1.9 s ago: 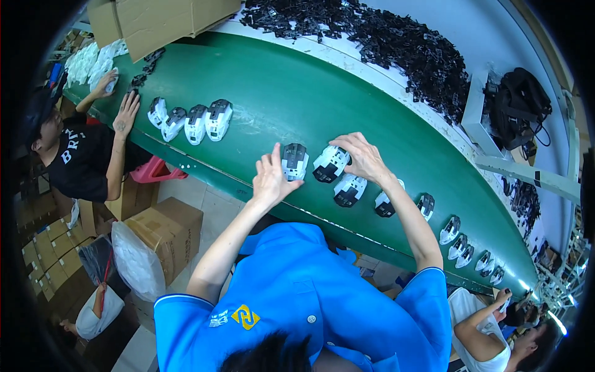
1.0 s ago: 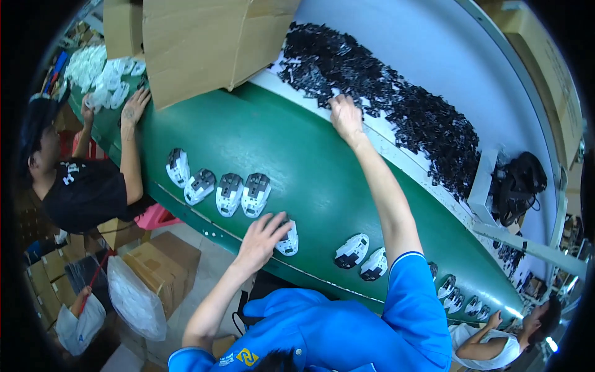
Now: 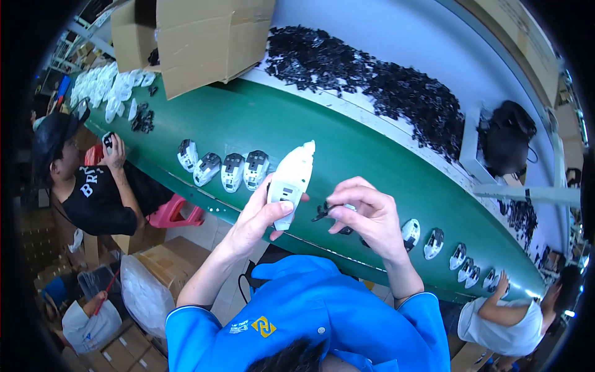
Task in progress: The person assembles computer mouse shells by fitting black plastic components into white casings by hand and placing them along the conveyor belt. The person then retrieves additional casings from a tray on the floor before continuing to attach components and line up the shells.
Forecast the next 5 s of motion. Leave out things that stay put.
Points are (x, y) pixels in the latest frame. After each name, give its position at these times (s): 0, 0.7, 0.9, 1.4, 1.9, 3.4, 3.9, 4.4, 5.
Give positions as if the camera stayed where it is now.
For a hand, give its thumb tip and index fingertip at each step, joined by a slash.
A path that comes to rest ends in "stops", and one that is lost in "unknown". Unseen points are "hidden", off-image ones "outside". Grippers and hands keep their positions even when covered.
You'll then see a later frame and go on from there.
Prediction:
white and black mouse shell: (291, 184) (352, 213) (357, 214) (360, 221) (370, 233) (365, 232) (368, 241) (328, 213) (322, 203)
small black plastic button piece: (323, 212) (370, 253) (366, 250) (362, 249) (364, 259) (361, 242) hidden hidden hidden
left hand: (286, 205)/(291, 177) (365, 277)/(328, 179) (364, 271)/(331, 181) (358, 269)/(343, 189) (358, 271)/(357, 200) (360, 259)/(359, 205) (346, 270)/(363, 198) (290, 231)/(300, 184) (251, 198)/(256, 175)
right hand: (333, 213)/(327, 200) (370, 261)/(367, 245) (368, 262)/(364, 251) (366, 257)/(385, 205) (371, 265)/(405, 194) (382, 253)/(396, 199) (381, 268)/(404, 203) (343, 230)/(345, 198) (343, 190)/(326, 171)

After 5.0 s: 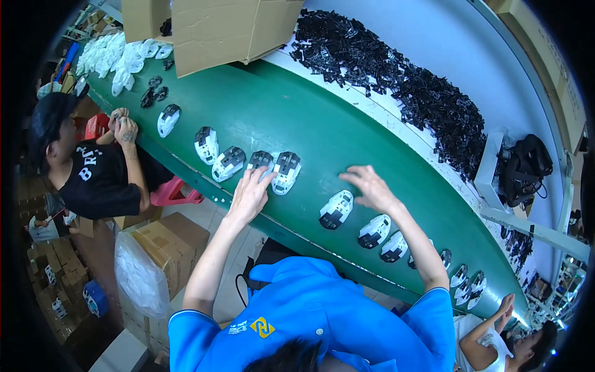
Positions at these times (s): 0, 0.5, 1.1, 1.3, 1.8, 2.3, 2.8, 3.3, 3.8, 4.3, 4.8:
white and black mouse shell: (285, 173) (308, 178) (294, 175) (297, 190) (354, 280) (371, 299) (368, 272) (386, 257) (383, 261) (377, 236) (284, 176)
small black plastic insert: hidden hidden (370, 86) (382, 91) (358, 287) (373, 299) (364, 270) (386, 249) (377, 252) (371, 224) hidden
left hand: (264, 194)/(272, 172) (300, 200)/(298, 162) (265, 181)/(301, 155) (279, 193)/(306, 167) (358, 268)/(371, 245) (375, 290)/(386, 261) (370, 257)/(380, 235) (378, 256)/(386, 231) (362, 263)/(377, 225) (342, 245)/(359, 203) (277, 203)/(285, 182)
right hand: (359, 197)/(345, 176) (369, 98)/(375, 95) (377, 96)/(375, 87) (383, 92)/(380, 86) (368, 289)/(367, 285) (391, 305)/(387, 301) (388, 287)/(422, 259) (375, 258)/(404, 231) (367, 260)/(393, 235) (365, 236)/(378, 214) (361, 115)/(362, 107)

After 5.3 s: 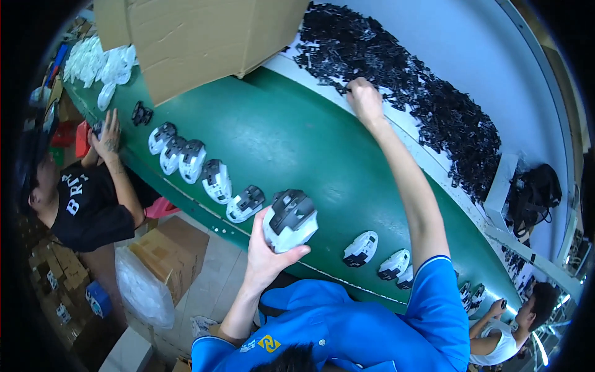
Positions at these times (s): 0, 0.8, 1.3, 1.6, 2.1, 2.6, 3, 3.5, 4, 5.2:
white and black mouse shell: (289, 221) (287, 245) (382, 315) (377, 368) (365, 335) (388, 355) (399, 350) (406, 352) (405, 362) outside
small black plastic button piece: hidden (388, 99) (379, 325) (370, 355) (412, 348) (394, 353) (392, 350) (393, 353) (392, 358) outside
left hand: (304, 251)/(276, 208) (301, 264)/(265, 220) (358, 334)/(345, 287) (335, 358)/(387, 338) (364, 332)/(365, 299) (369, 366)/(382, 306) (381, 360)/(390, 303) (384, 358)/(401, 312) (381, 356)/(409, 332) (380, 363)/(412, 359)
right hand: (348, 95)/(349, 90) (395, 103)/(389, 102) (380, 330)/(370, 317) (373, 360)/(358, 348) (413, 350)/(408, 341) (394, 357)/(399, 344) (391, 355)/(400, 342) (394, 354)/(403, 351) (388, 358)/(402, 361) (382, 368)/outside

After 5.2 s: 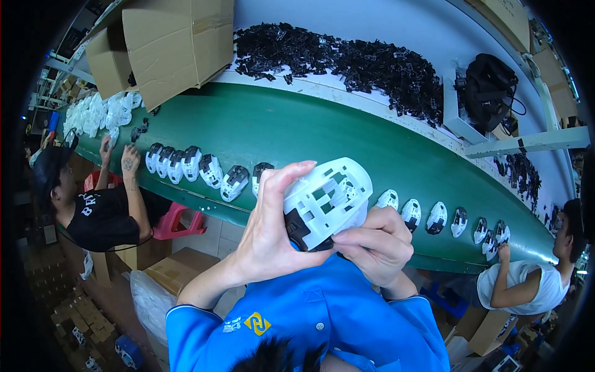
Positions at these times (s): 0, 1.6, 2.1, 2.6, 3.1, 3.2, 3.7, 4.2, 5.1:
white and black mouse shell: (325, 203) (326, 198) (339, 196) (320, 186) (323, 193) (323, 193) (323, 193) (323, 193) hidden
white and black mouse shell: (261, 177) (261, 177) (261, 177) (261, 177) (261, 177) (261, 177) (274, 172) (291, 148) (335, 206)
small black plastic button piece: (324, 245) (324, 200) (333, 208) hidden hidden hidden hidden hidden hidden
small black plastic button piece: hidden hidden hidden hidden (290, 80) (291, 76) (297, 80) (346, 142) (349, 224)
left hand: (324, 240)/(305, 162) (321, 209)/(316, 176) (336, 222)/(332, 177) (323, 203)/(309, 178) (261, 215)/(250, 198) (257, 214)/(249, 199) (274, 197)/(283, 173) (291, 174)/(284, 152) (328, 248)/(312, 165)
right hand: (327, 244)/(335, 234) (352, 197)/(343, 165) (340, 208)/(358, 166) (358, 156)/(364, 142) (292, 90)/(293, 84) (289, 84)/(292, 80) (297, 82)/(301, 80) (344, 146)/(336, 138) (355, 234)/(352, 216)

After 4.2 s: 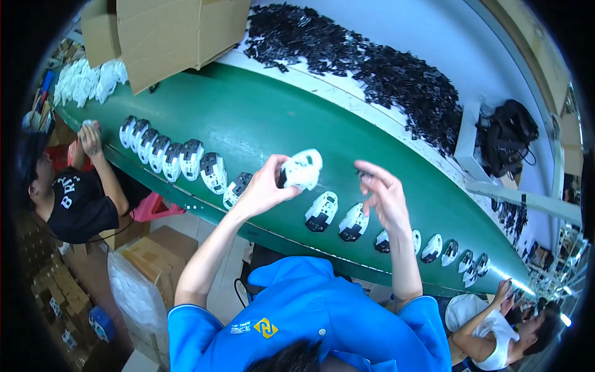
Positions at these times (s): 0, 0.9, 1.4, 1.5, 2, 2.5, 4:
white and black mouse shell: (300, 170) (346, 265) (356, 264) (362, 264) (369, 261) (368, 273) (371, 274)
small black plastic button piece: (363, 174) (361, 291) (367, 291) (368, 288) (373, 287) (363, 299) (356, 289)
left hand: (293, 194)/(288, 166) (337, 313)/(334, 225) (348, 314)/(337, 220) (351, 313)/(342, 220) (359, 304)/(348, 219) (353, 308)/(356, 237) (356, 298)/(370, 247)
right hand: (361, 180)/(352, 165) (365, 300)/(366, 283) (363, 300)/(362, 286) (365, 297)/(363, 283) (370, 295)/(376, 284) (365, 307)/(368, 296) (366, 288)/(396, 236)

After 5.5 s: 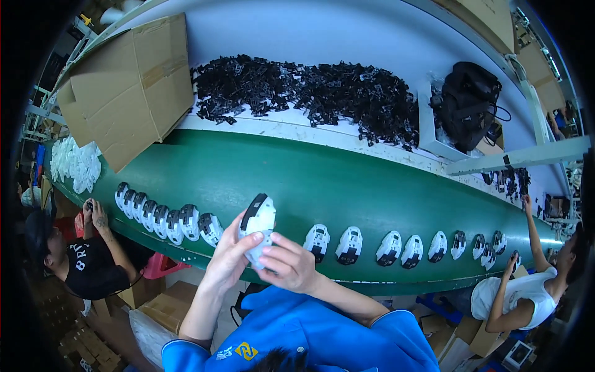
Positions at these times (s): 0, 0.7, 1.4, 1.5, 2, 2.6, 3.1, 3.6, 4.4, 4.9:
white and black mouse shell: (258, 229) (221, 208) (278, 283) (283, 290) (283, 303) (275, 271) (288, 269) (290, 265) (292, 216) (292, 216)
white and black mouse shell: (231, 261) (231, 261) (231, 261) (231, 261) (231, 261) (231, 261) (231, 261) (231, 261) (256, 242) (256, 232)
small black plastic insert: hidden (307, 112) (275, 285) (281, 289) (280, 310) (277, 267) (282, 268) (288, 261) hidden hidden
left hand: (256, 238)/(254, 208) (197, 216)/(233, 196) (271, 280)/(292, 265) (275, 288)/(295, 274) (273, 309)/(287, 271) (267, 267)/(263, 248) (276, 289)/(265, 257) (272, 278)/(261, 248) (248, 256)/(268, 249) (249, 249)/(254, 219)
right hand: (258, 264)/(263, 257) (314, 124)/(310, 118) (296, 293)/(285, 293) (304, 301)/(290, 300) (306, 309)/(295, 302) (277, 288)/(291, 249) (289, 277)/(295, 247) (296, 264)/(296, 243) (280, 176)/(278, 168) (235, 117)/(237, 113)

